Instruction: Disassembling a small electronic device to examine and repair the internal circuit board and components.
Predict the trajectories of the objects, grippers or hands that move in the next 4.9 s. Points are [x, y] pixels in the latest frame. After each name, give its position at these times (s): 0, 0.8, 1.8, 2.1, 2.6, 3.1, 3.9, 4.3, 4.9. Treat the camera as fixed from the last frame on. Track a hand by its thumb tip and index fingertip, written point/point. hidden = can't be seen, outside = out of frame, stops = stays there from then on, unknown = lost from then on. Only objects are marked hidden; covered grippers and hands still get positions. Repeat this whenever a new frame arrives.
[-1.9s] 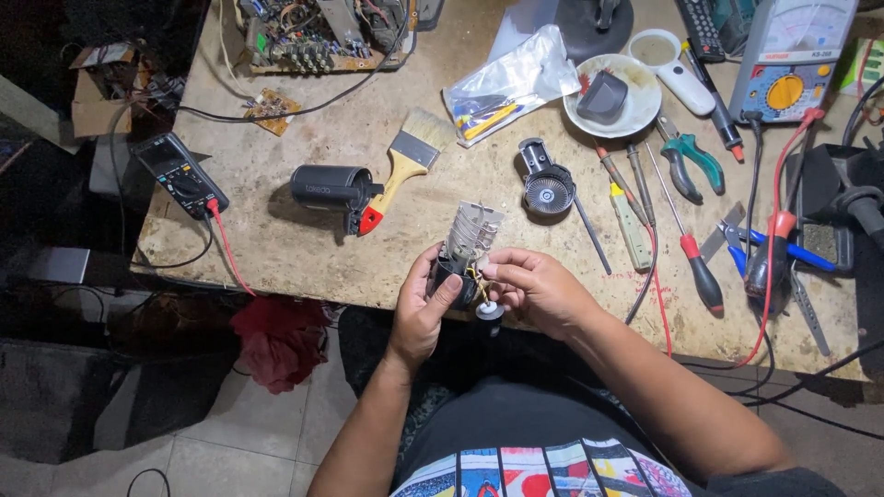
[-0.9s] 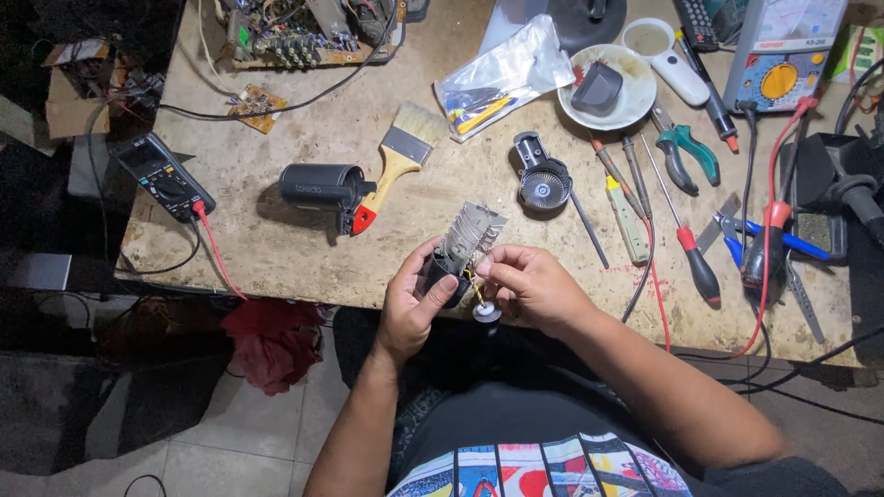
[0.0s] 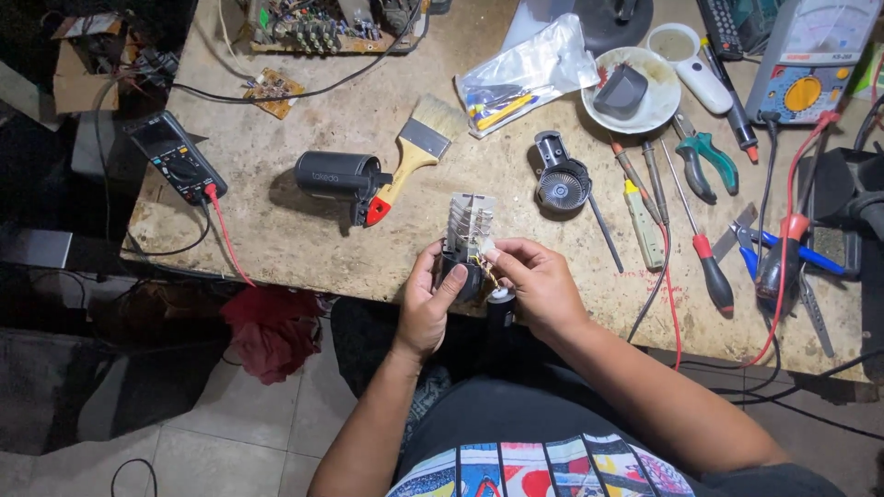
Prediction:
hair dryer heating element assembly with black base: [467, 248] [465, 253] [463, 253] [465, 252] [461, 252] [463, 256] [462, 270] [472, 264] [477, 269]
left hand: [462, 265]/[454, 237] [462, 270]/[449, 240] [457, 268]/[440, 237] [460, 270]/[444, 237] [455, 271]/[438, 236] [461, 278]/[442, 243] [462, 306]/[434, 252] [472, 302]/[445, 261] [478, 305]/[451, 268]
right hand: [489, 251]/[487, 246] [486, 252]/[489, 247] [484, 254]/[483, 244] [489, 255]/[487, 243] [487, 257]/[485, 247] [486, 259]/[485, 262] [483, 272]/[483, 276] [496, 269]/[493, 271] [488, 279]/[488, 282]

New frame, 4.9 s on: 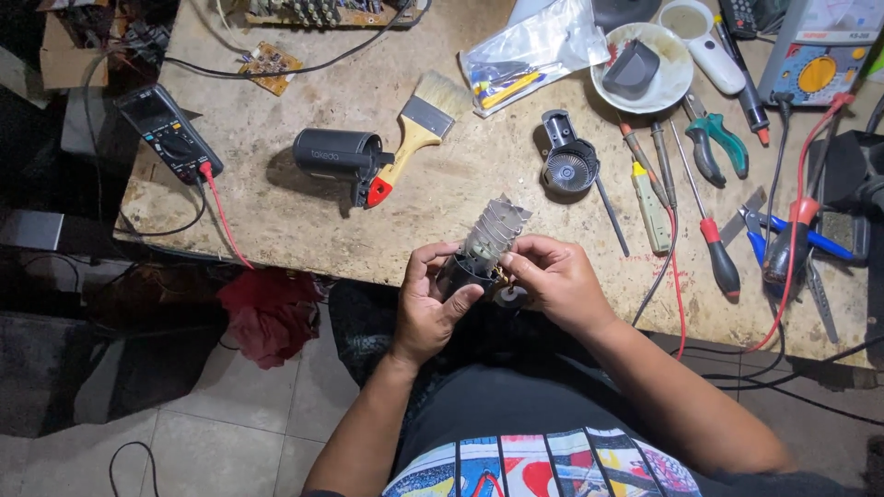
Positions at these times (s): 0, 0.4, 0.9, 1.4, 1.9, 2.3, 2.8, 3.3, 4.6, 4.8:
hair dryer heating element assembly with black base: [482, 251] [478, 248] [485, 248] [478, 242] stops
left hand: [482, 288]/[455, 251] [445, 263]/[458, 239] [453, 265]/[457, 244] [464, 260]/[452, 242] [467, 257]/[455, 241] [469, 253]/[456, 238] [470, 254]/[456, 243] [461, 249]/[454, 240] [446, 249]/[447, 238] [463, 255]/[451, 239]
right hand: [493, 261]/[494, 265] [497, 261]/[497, 266] [503, 262]/[507, 266] [498, 248]/[491, 248] [498, 244]/[499, 246] [499, 236]/[492, 239] [497, 236]/[496, 242] [502, 235]/[497, 239] [494, 242]/[485, 241] [500, 244]/[490, 242]

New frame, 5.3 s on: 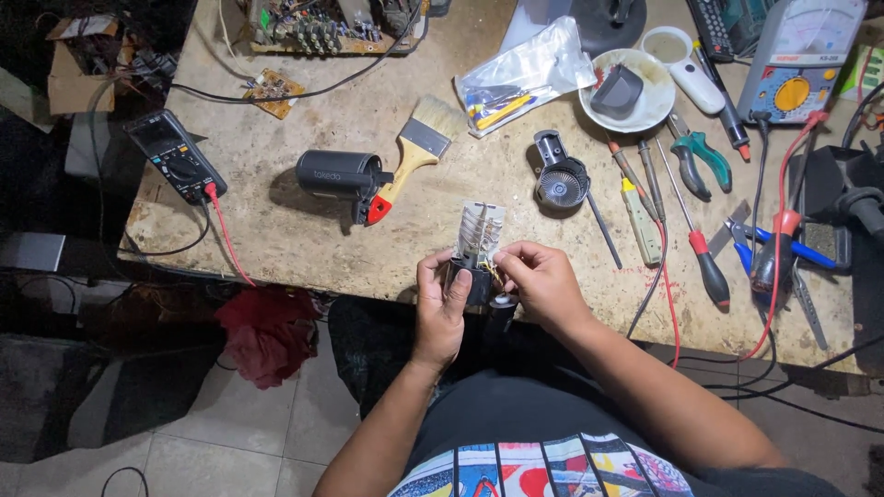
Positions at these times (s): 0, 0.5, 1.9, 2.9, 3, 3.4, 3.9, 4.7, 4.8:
hair dryer heating element assembly with black base: [475, 254] [473, 251] [462, 246] [487, 233] stops
left hand: [463, 271]/[451, 255] [462, 270]/[452, 254] [454, 243]/[467, 232] [474, 231]/[465, 228] [495, 240]/[480, 230] [482, 231]/[480, 231] stops
right hand: [497, 258]/[492, 259] [496, 256]/[488, 257] [483, 249]/[477, 238] [498, 234]/[497, 225] [501, 235]/[498, 226] [497, 233]/[494, 225] [493, 231]/[491, 222] stops

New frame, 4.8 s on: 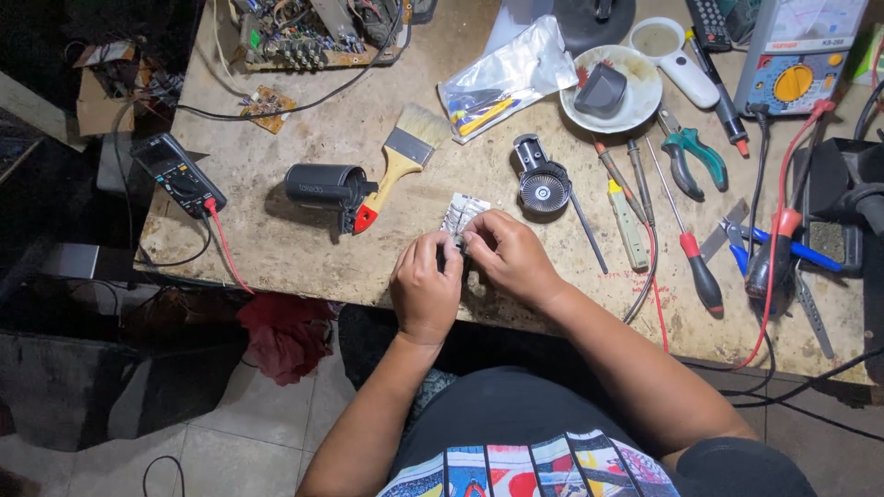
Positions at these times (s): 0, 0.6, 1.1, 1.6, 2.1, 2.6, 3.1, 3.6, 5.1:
left hand: [449, 243]/[447, 242] [450, 243]/[447, 244] [451, 247]/[450, 245] [455, 247]/[455, 245] [463, 254]/[463, 252] [469, 257]/[469, 252] [459, 261]/[457, 255] [459, 258]/[457, 258] [459, 253]/[461, 249]
right hand: [465, 237]/[469, 235] [465, 232]/[463, 234] [465, 229]/[463, 233] [468, 229]/[466, 232] [477, 237]/[474, 239] [481, 253]/[482, 243] [476, 248]/[476, 244] [475, 246]/[474, 240] [478, 238]/[476, 242]

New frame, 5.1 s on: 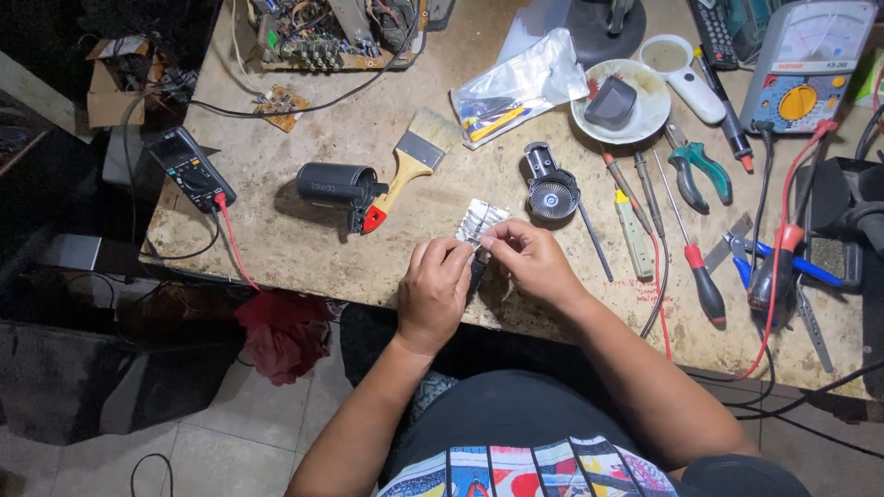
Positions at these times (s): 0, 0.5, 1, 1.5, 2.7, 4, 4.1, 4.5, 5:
left hand: [469, 255]/[471, 251] [472, 256]/[474, 254] [471, 253]/[468, 260] [468, 248]/[462, 260] [473, 249]/[472, 255] [481, 255]/[438, 227] [483, 251]/[444, 227] [487, 252]/[452, 235] [482, 254]/[445, 235]

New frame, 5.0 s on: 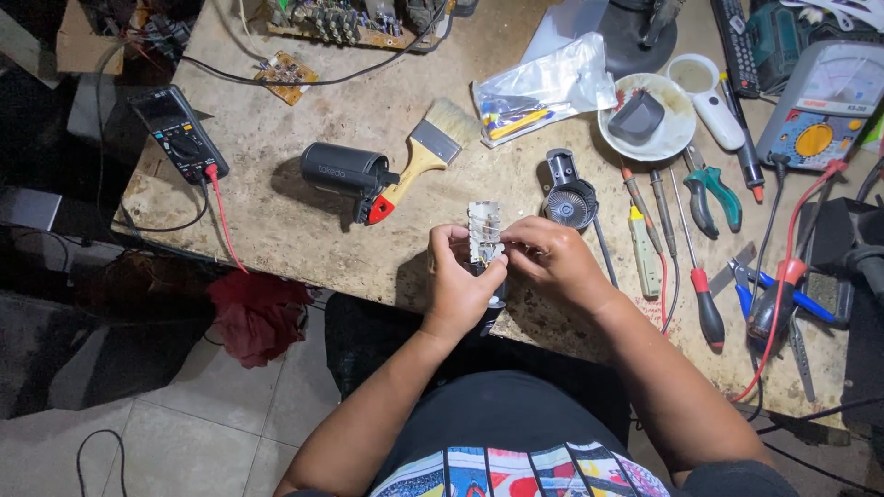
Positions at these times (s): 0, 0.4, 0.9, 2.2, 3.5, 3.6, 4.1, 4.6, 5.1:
left hand: [500, 260]/[463, 236] [504, 262]/[465, 234] [509, 271]/[459, 234] [519, 280]/[474, 239] [513, 282]/[475, 237] [512, 280]/[476, 236] [496, 266]/[489, 244] stops
right hand: [506, 250]/[500, 241] [510, 243]/[509, 241] [515, 256]/[516, 251] [520, 262]/[521, 257] [517, 267]/[514, 267] [516, 267]/[514, 266] [504, 265]/[501, 254] [499, 258]/[496, 249] [501, 252]/[499, 250]

